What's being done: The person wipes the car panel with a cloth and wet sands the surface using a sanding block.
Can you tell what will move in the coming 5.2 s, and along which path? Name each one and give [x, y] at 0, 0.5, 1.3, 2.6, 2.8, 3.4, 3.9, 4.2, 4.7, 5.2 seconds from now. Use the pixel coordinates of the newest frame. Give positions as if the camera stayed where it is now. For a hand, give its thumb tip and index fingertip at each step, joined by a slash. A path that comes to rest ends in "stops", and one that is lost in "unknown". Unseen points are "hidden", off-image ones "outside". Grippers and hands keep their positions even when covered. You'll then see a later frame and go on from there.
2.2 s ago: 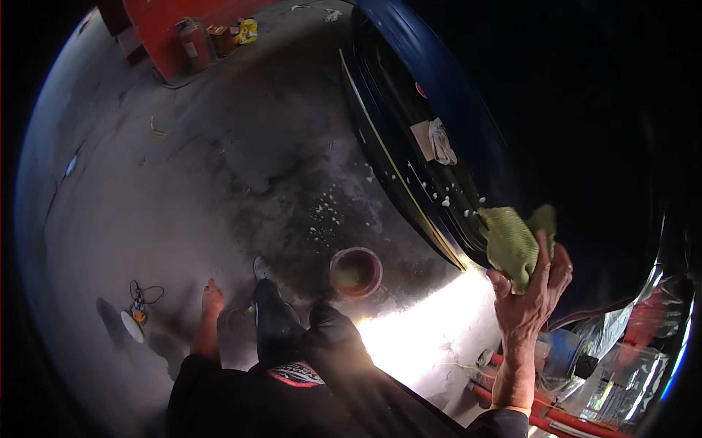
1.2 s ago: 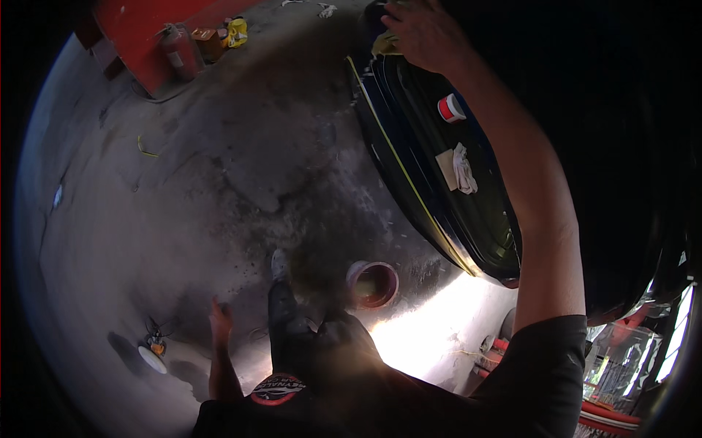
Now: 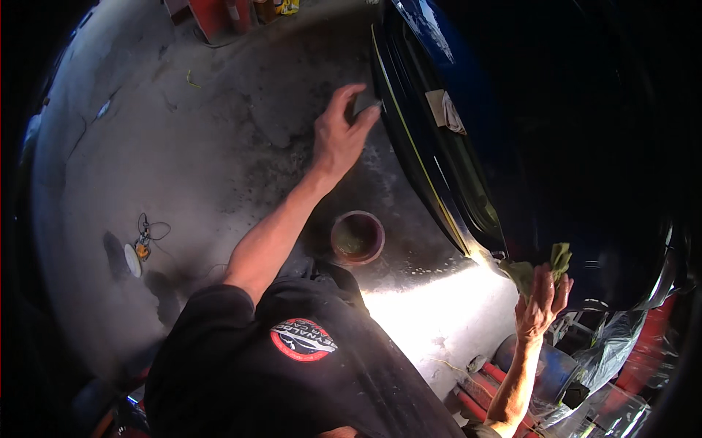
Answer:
yellow-green cloth: [542, 269] [541, 266] [542, 242] [550, 238] [551, 237] [556, 236] [555, 228] stops
dark grey sanding block: [355, 107] [495, 141] outside outside outside [423, 3] outside outside outside outside
left hand: [374, 109]/[360, 88] [501, 158]/[506, 131] outside outside outside [428, 9]/outside [438, 9]/outside outside outside outside
right hand: [531, 289]/[540, 270] [523, 280]/[541, 261] [528, 252]/[555, 234] [533, 245]/[562, 230] [535, 245]/[567, 228] [533, 240]/[575, 228] [538, 233]/[572, 221] stops

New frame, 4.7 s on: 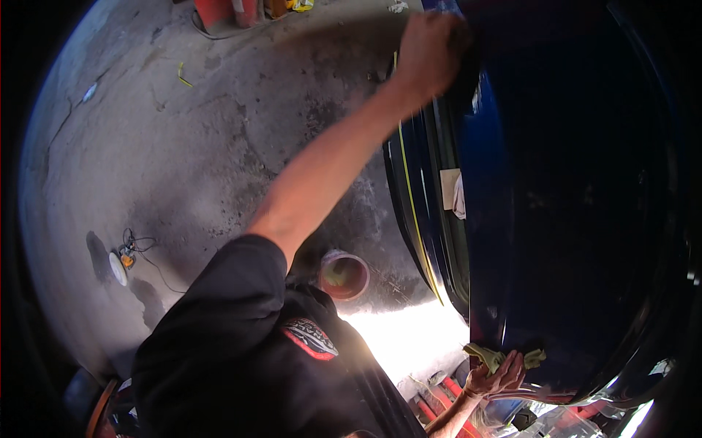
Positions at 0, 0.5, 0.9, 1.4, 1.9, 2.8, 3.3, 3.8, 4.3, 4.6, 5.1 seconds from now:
yellow-green cloth: [502, 357] [501, 356] [506, 354] [507, 352] [508, 352] [511, 349] [507, 335] [507, 119] [433, 61] [446, 161] [460, 282]
dark grey sanding block: [461, 39] [465, 65] [458, 13] [463, 61] [453, 59] [443, 31] [480, 49] [312, 184] [227, 216] [256, 204] [310, 199]
left hand: [471, 42]/[469, 31] [472, 72]/[474, 53] [468, 20]/[466, 11] [463, 65]/[461, 43] [452, 57]/[449, 44] [456, 37]/[454, 29] [490, 54]/[490, 38] [322, 188]/[317, 181] [235, 217]/[228, 212] [263, 204]/[257, 197] [317, 191]/[313, 183]
right hand: [489, 362]/[517, 350] [485, 358]/[517, 351] [479, 353]/[518, 350] [489, 353]/[523, 347] [501, 356]/[523, 346] [501, 349]/[523, 341] [490, 331]/[526, 325] [480, 153]/[487, 109] [447, 89]/[430, 65] [462, 206]/[448, 177] [470, 316]/[461, 297]

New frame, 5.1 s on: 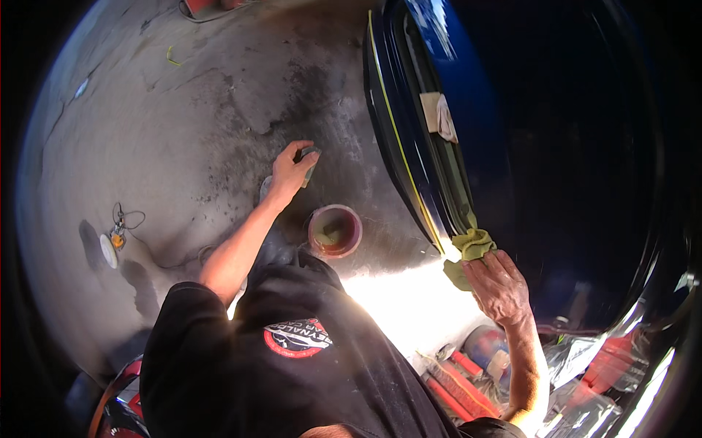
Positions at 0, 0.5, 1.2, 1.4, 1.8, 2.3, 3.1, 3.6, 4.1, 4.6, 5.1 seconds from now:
yellow-green cloth: [468, 252] [503, 281] [512, 297] [510, 293] [504, 288] [495, 291] [491, 289] [490, 286] [485, 292] stops
dark grey sanding block: [308, 162] [377, 100] [468, 91] [476, 103] [482, 111] [460, 89] [495, 237] [486, 200] [466, 125] [471, 144] [468, 179]
left hand: [316, 154]/[312, 144] [391, 101]/[380, 82] [479, 104]/[482, 88] [481, 105]/[479, 88] [487, 112]/[488, 96] [467, 91]/[463, 75] [490, 252]/[504, 247] [488, 212]/[500, 199] [470, 152]/[474, 131] [474, 166]/[482, 151] [467, 180]/[476, 165]
right hand: [477, 287]/[469, 267] [497, 304]/[497, 284] [500, 315]/[506, 297] [500, 312]/[503, 295] [495, 311]/[497, 293] [487, 310]/[486, 295] [483, 309]/[484, 294] [478, 306]/[483, 288] [469, 310]/[476, 292] [466, 312]/[480, 290] [472, 302]/[483, 288]

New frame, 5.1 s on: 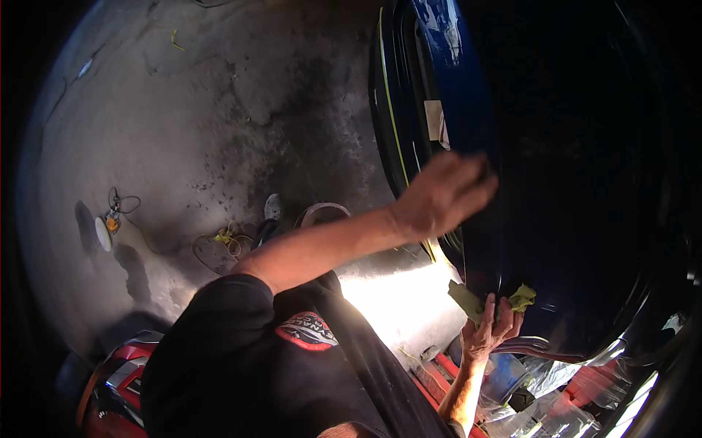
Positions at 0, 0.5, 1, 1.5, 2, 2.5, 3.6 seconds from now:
yellow-green cloth: [494, 300] [502, 274] [444, 19] [347, 152] [379, 285] [383, 300] [376, 224]
dark grey sanding block: [484, 173] [372, 48] [224, 203] [279, 175] [395, 257] [397, 284] [398, 214]
left hand: [482, 174]/[492, 157] [388, 52]/[377, 34] [236, 204]/[232, 195] [284, 167]/[284, 153] [399, 262]/[404, 240] [501, 298]/[514, 242] outside
right hand: [482, 312]/[495, 297] [473, 281]/[497, 259] [424, 53]/[431, 26] [354, 161]/[359, 150] [377, 271]/[378, 258] [386, 289]/[385, 285] [384, 223]/[383, 214]

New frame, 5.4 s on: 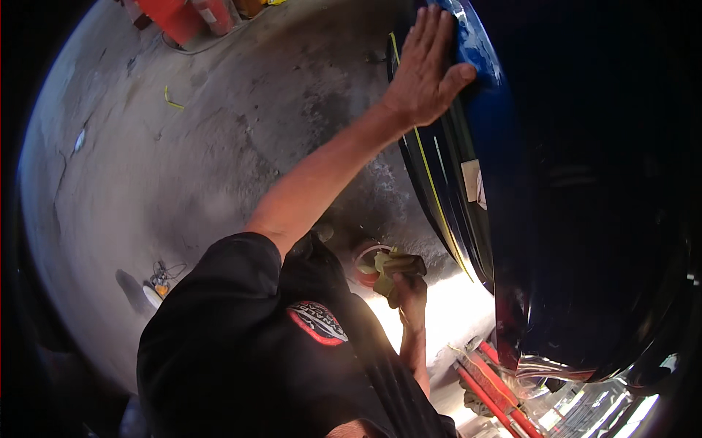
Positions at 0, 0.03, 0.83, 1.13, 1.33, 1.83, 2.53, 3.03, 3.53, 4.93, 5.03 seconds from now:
yellow-green cloth: [387, 274] [388, 274] [392, 279] [396, 295] [399, 280] [353, 181] [312, 237] [431, 139] [372, 63] [347, 14] [347, 13]
dark grey sanding block: [408, 265] [409, 266] [411, 270] [421, 270] [428, 270] [378, 213] [356, 241] [410, 183] [475, 163] [510, 226] [505, 188]
left hand: [486, 97]/[452, 23] [484, 94]/[448, 22] [510, 210]/[525, 124] [447, 322]/[493, 298] [424, 268]/[452, 241] [375, 156]/[384, 197] [332, 237]/[363, 228] [381, 144]/[439, 149] [381, 64]/[396, 75] [350, 20]/[354, 27] [350, 20]/[353, 26]
right hand: [400, 276]/[396, 269] [400, 278]/[397, 271] [400, 286]/[398, 282] [411, 283]/[407, 287] [409, 276]/[404, 275] [354, 203]/[372, 197] [330, 239]/[368, 261] [398, 151]/[419, 204] [453, 146]/[480, 187] [474, 172]/[503, 209] [481, 162]/[513, 200]

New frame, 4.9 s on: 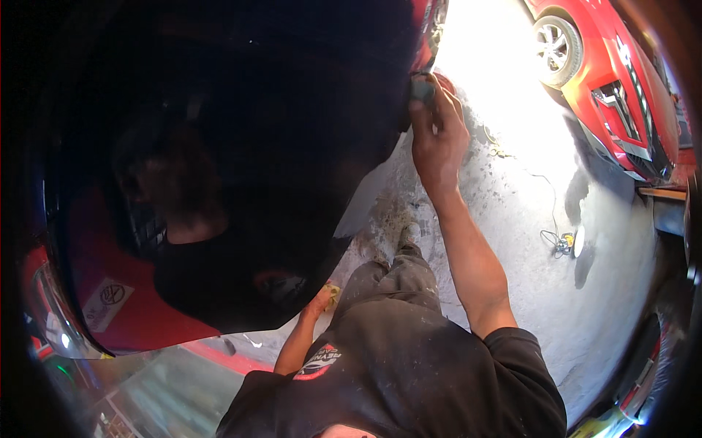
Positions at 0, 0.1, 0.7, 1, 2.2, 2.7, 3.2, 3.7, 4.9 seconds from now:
yellow-green cloth: [330, 296] [329, 297] [332, 295] [334, 292] [331, 298] [339, 287] [372, 274] [370, 264] [390, 240]
dark grey sanding block: [422, 89] [410, 115] [366, 180] [374, 174] [436, 64] [431, 23] [444, 12] outside outside
left hand: [332, 289]/[332, 282] [332, 290]/[332, 283] [330, 286]/[329, 280] [332, 285]/[332, 278] [331, 290]/[331, 285] [337, 282]/[336, 278] [365, 270]/[363, 264] [361, 257]/[361, 253] [383, 236]/[382, 234]
right hand: [413, 138]/[422, 105] [407, 141]/[417, 106] [385, 171]/[388, 143] [387, 168]/[395, 134] [429, 79]/[437, 62] [427, 45]/[435, 24] [441, 26]/[444, 13] [438, 2]/outside outside

